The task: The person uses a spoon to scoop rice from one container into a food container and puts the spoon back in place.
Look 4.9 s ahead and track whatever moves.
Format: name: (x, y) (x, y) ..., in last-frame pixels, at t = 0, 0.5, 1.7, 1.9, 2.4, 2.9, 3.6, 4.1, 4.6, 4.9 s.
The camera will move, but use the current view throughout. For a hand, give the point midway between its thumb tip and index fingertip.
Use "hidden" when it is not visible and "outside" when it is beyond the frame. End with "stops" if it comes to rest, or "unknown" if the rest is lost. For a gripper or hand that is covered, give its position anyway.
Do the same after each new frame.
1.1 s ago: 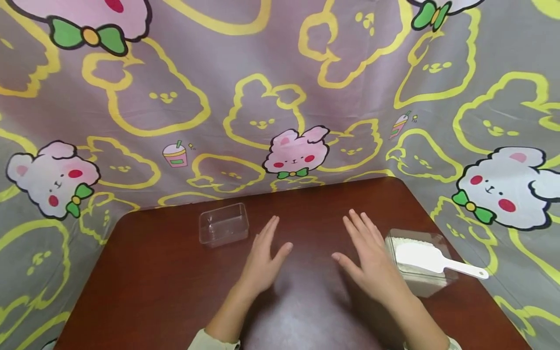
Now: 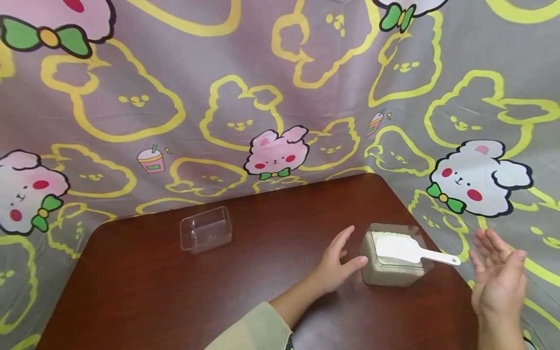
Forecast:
square container of rice: (393, 261) (395, 261) (392, 261) (388, 261) (371, 262) (334, 266) (294, 271) (280, 276) (275, 278) (276, 277)
left hand: (360, 241) (376, 245) (382, 242) (378, 243) (358, 248) (320, 254) (275, 262) (260, 267) (251, 270) (218, 248)
right hand: (505, 239) (451, 241) (421, 258) (416, 259) (398, 257) (361, 259) (317, 263) (302, 267) (297, 270) (296, 269)

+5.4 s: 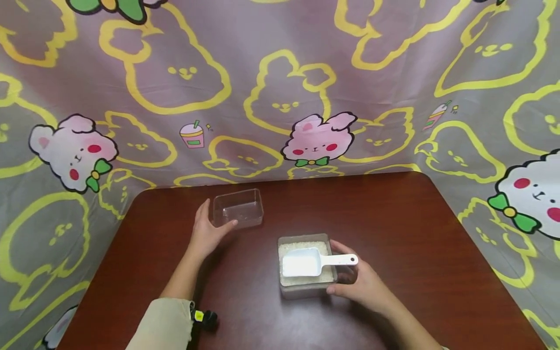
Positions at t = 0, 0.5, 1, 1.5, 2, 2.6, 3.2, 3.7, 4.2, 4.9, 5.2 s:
square container of rice: (306, 271) (306, 271) (306, 271) (306, 271) (306, 271) (300, 265) (297, 255) stops
white plastic scoop: (309, 262) (309, 262) (309, 262) (309, 262) (309, 262) (309, 262) (309, 262) (309, 262) (309, 262) (296, 237) (294, 238)
shallow clear plastic food container: (238, 209) (253, 205) (286, 198) (293, 199) stops
left hand: (221, 211) (243, 204) (274, 198) (280, 197) (272, 222) (282, 258) (282, 248) (283, 246) (284, 244) stops
right hand: (329, 265) (329, 265) (329, 265) (330, 266) (328, 264) (321, 261) (319, 253) (318, 252) (329, 240) (313, 245) (312, 243)

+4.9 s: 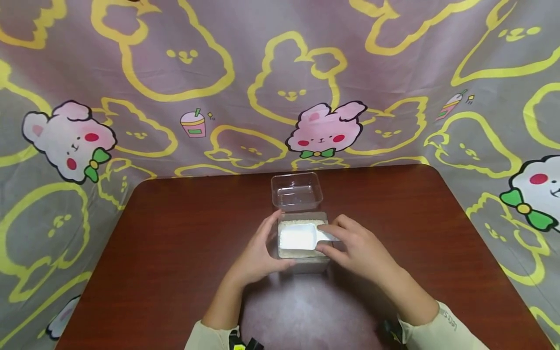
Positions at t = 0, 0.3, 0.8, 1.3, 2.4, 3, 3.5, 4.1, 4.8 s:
right hand: (318, 241) (318, 238) (318, 236) (332, 239) (337, 230) (330, 227) (316, 231) (325, 235) (335, 234)

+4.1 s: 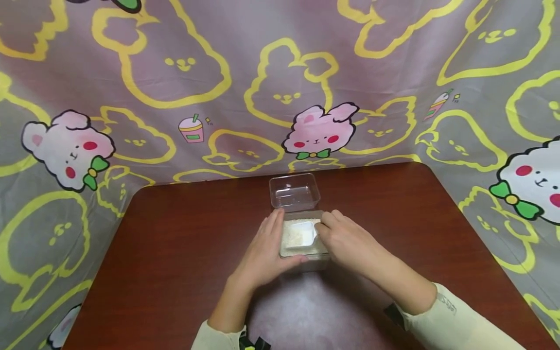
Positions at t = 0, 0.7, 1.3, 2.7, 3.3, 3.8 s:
white plastic scoop: (304, 233) (316, 227) (313, 199) (305, 191) (323, 184) (321, 223)
right hand: (323, 232) (332, 231) (328, 204) (319, 188) (335, 188) (337, 221)

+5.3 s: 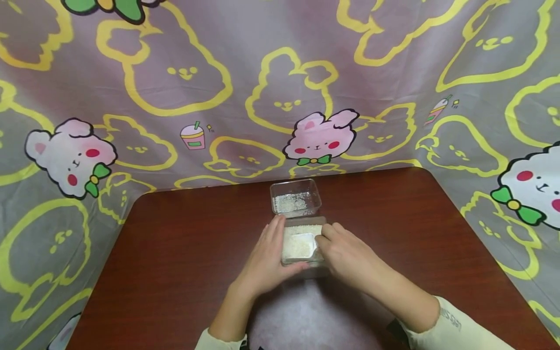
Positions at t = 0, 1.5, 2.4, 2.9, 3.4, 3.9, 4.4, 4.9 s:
white plastic scoop: (305, 244) (323, 223) (313, 189) (309, 197) (308, 200) (307, 201) (307, 196) (312, 193)
right hand: (323, 250) (340, 228) (326, 194) (322, 199) (320, 201) (320, 202) (320, 194) (327, 191)

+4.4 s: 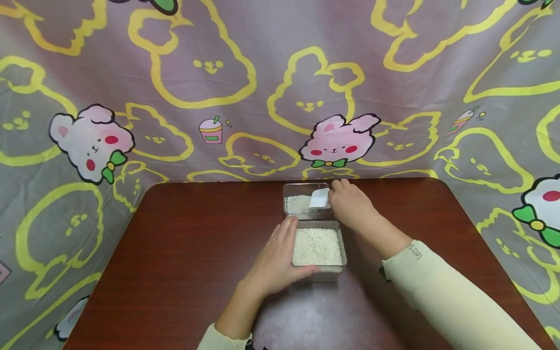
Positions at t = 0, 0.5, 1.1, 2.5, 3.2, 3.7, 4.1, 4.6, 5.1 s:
white plastic scoop: (321, 198) (327, 196) (334, 192) (333, 238) (326, 242) (318, 246) (317, 244) (325, 243) (331, 241)
right hand: (335, 198) (342, 196) (348, 198) (352, 232) (338, 241) (326, 245) (335, 246) (342, 249) (348, 244)

